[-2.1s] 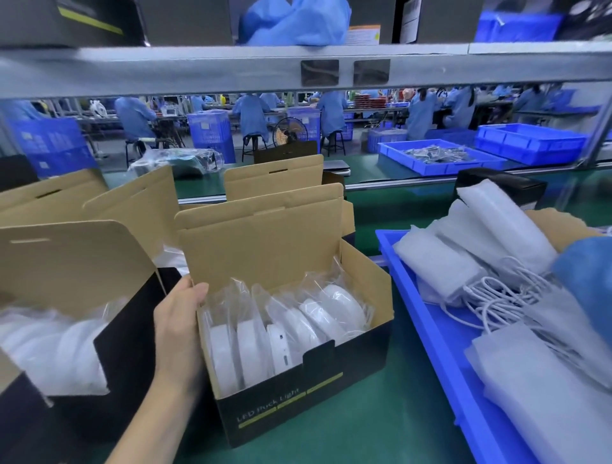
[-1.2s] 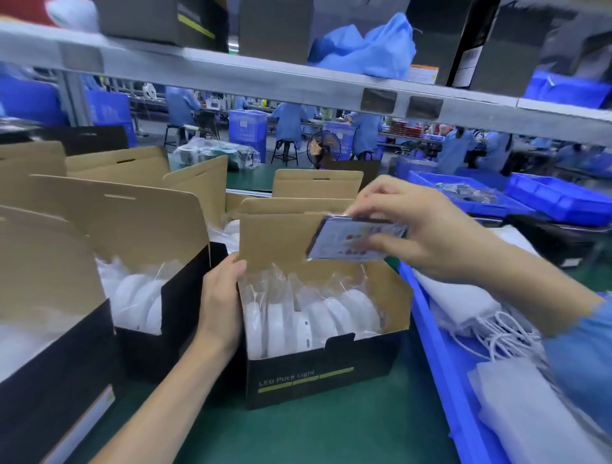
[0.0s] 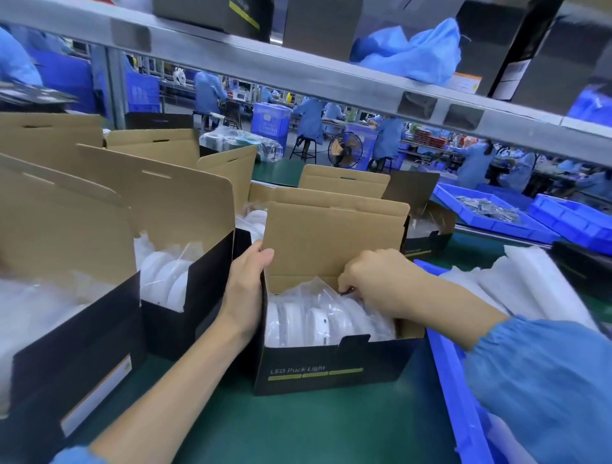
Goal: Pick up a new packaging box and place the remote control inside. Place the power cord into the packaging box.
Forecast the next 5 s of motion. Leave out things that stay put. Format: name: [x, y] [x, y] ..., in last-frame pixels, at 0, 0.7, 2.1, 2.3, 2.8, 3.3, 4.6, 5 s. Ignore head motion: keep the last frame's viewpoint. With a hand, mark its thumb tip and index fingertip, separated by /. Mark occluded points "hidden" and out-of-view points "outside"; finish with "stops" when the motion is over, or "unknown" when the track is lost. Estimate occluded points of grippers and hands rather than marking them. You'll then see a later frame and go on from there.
black LED puck light box: [335, 306] [334, 308] [350, 329] [350, 329] [350, 329] [350, 329] [350, 329] [344, 304]
wrapped white charging base with cord: [545, 282] [559, 265] outside [567, 208] [494, 311] [522, 286] [480, 350] [433, 348]
left hand: [273, 254]/[296, 250] [268, 254]/[298, 251] [407, 212]/[396, 206] [313, 208]/[325, 225] [303, 245]/[318, 237] [353, 266]/[361, 241] [354, 295]/[371, 287] [328, 308]/[341, 301]
right hand: [357, 283]/[346, 290] [439, 249]/[447, 240] [564, 80]/[585, 27] [467, 198]/[489, 142] [388, 293]/[367, 262] [399, 281]/[382, 249] [370, 326]/[337, 301] [388, 326]/[362, 320]

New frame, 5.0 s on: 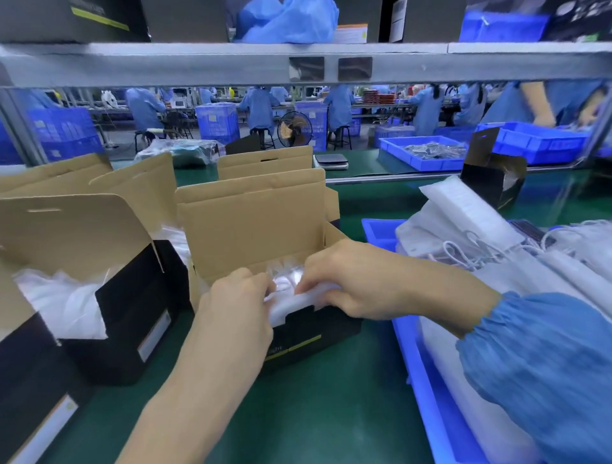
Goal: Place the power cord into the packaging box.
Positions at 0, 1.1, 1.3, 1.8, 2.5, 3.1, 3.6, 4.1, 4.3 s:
black LED puck light box: [273, 282] [270, 271] [271, 274] [262, 265] [271, 271] [273, 278] [282, 283] [282, 291] [287, 293]
wrapped white charging base with cord: [296, 301] [309, 293] [320, 296] [296, 303] [271, 312] [257, 324] [259, 327] [288, 318] [288, 318]
left hand: [259, 291]/[274, 280] [237, 353]/[259, 331] [251, 369]/[268, 332] [271, 325]/[278, 318] [263, 314]/[270, 291] [223, 260]/[201, 219] [245, 269]/[217, 246] [260, 289]/[233, 248] [256, 291]/[235, 252]
right hand: [319, 290]/[295, 292] [319, 280]/[307, 285] [329, 252]/[317, 254] [279, 312]/[274, 305] [277, 295]/[280, 296] [264, 312]/[278, 311] [293, 335]/[277, 313] [315, 270]/[307, 236] [339, 263]/[320, 230]

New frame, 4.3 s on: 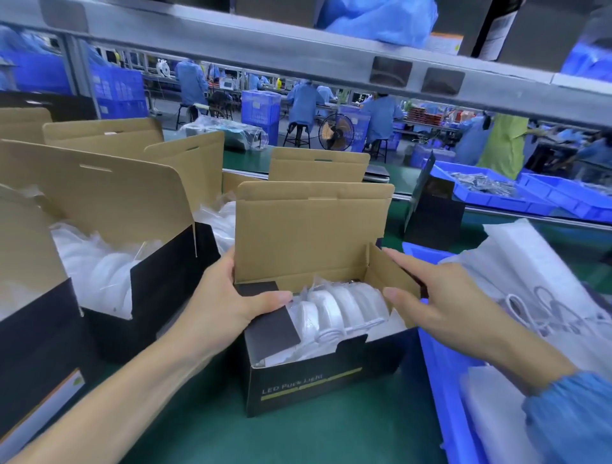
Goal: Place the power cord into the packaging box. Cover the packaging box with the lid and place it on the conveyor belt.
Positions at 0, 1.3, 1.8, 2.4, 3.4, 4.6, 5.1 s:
black LED puck light box: [323, 311] [332, 349] [328, 348] [333, 346] [326, 339] [327, 334] [322, 330]
left hand: [290, 300]/[275, 253] [321, 312]/[306, 299] [311, 337]/[323, 297] [306, 379]/[329, 327] [312, 380]/[318, 327] [297, 362]/[323, 332] [296, 362]/[324, 336]
right hand: [385, 291]/[371, 249] [407, 315]/[378, 302] [361, 301]/[374, 323] [418, 361]/[396, 298] [382, 346]/[364, 295] [365, 346]/[360, 350] [350, 344]/[364, 338]

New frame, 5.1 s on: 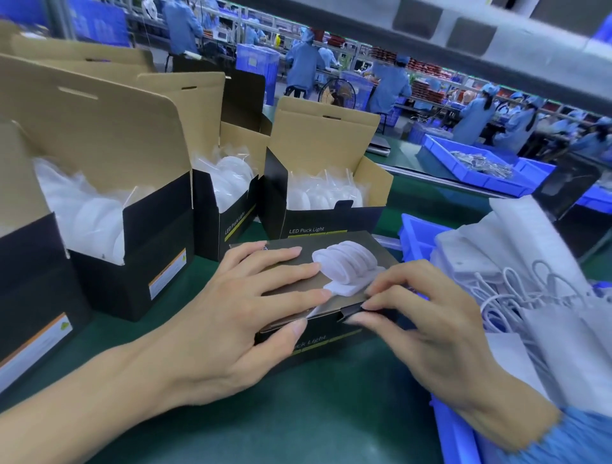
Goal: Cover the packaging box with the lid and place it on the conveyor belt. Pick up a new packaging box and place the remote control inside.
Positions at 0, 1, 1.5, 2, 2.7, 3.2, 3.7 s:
black LED puck light box: [320, 292] [279, 296] [473, 144] [393, 170] [445, 176] [561, 189] [561, 189]
black LED puck light box: [320, 187] [320, 187] [320, 187] [320, 187] [323, 189] [349, 258] [353, 267]
white foam sleeve: hidden hidden hidden hidden [532, 200] [529, 217] [589, 225]
left hand: [299, 318]/[326, 296] [203, 247]/[242, 234] [358, 288]/[355, 275] [346, 298]/[329, 305] [346, 267]/[348, 250] [319, 246]/[301, 172] [308, 246]/[294, 180]
right hand: [354, 304]/[367, 300] [374, 319]/[310, 223] [450, 144]/[476, 116] [383, 170]/[405, 176] [396, 191]/[363, 171] [518, 231]/[537, 193] [551, 229]/[577, 223]

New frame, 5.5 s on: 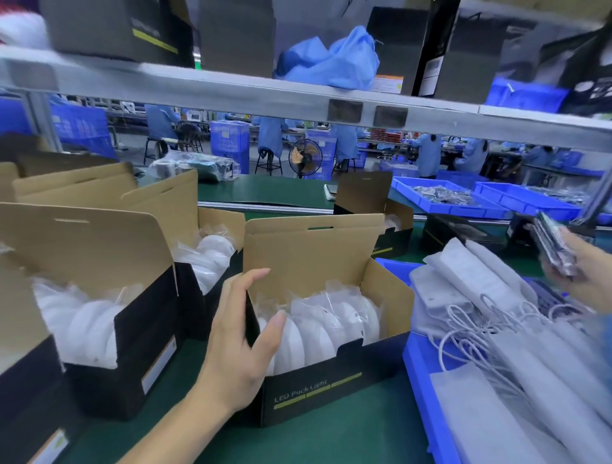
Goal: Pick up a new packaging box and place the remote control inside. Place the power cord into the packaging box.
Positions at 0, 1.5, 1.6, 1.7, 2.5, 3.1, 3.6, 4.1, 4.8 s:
black LED puck light box: [325, 325] [303, 337] [303, 338] [301, 337] [305, 335] [316, 333] [325, 328] [333, 333] [336, 346]
small bagged remote controls: [553, 245] [281, 307] [284, 316] [282, 300] [322, 295] [430, 290] [421, 297] [411, 305] [411, 305]
wrapped white charging base with cord: [478, 277] [478, 277] [478, 277] [478, 277] [478, 277] [478, 277] [478, 277] [478, 277] [501, 254]
left hand: [280, 311]/[274, 270] [258, 308]/[254, 254] [260, 308]/[255, 255] [258, 309]/[256, 256] [263, 313]/[261, 258] [258, 309]/[254, 266] [287, 309]/[280, 285] [271, 323]/[279, 285] [270, 338]/[284, 293]
right hand: [556, 226]/[539, 233] [282, 312]/[270, 296] [275, 320]/[265, 305] [276, 298]/[266, 284] [328, 290]/[329, 286] [432, 286]/[430, 260] [396, 291]/[394, 305] [410, 273]/[405, 269] [497, 266]/[502, 245]

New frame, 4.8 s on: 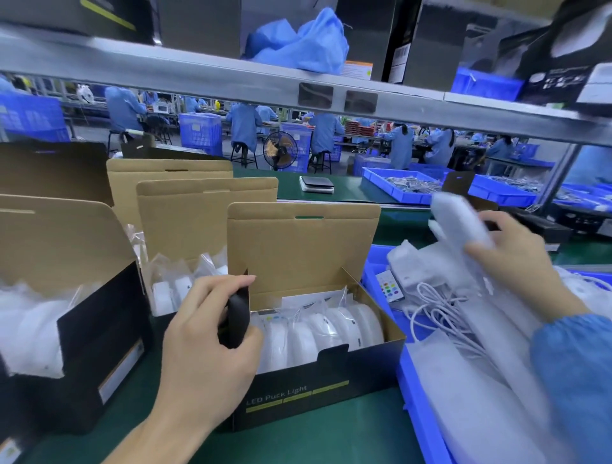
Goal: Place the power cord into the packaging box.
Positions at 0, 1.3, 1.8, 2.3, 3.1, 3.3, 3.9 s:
black LED puck light box: [311, 325] [309, 331] [311, 338] [307, 335] [308, 336] [304, 336] [313, 326]
wrapped white charging base with cord: [467, 234] [475, 94] [303, 309] [297, 341] [293, 313] [259, 327] [349, 275]
left hand: [245, 325]/[259, 278] [250, 331]/[258, 285] [243, 314]/[238, 284] [244, 321]/[238, 285] [249, 322]/[235, 282] [241, 313]/[233, 288] [240, 316]/[233, 284]
right hand: [464, 246]/[468, 226] [466, 92]/[458, 74] [300, 308]/[300, 297] [307, 341]/[298, 331] [304, 315]/[303, 306] [275, 320]/[264, 311] [352, 275]/[351, 258]

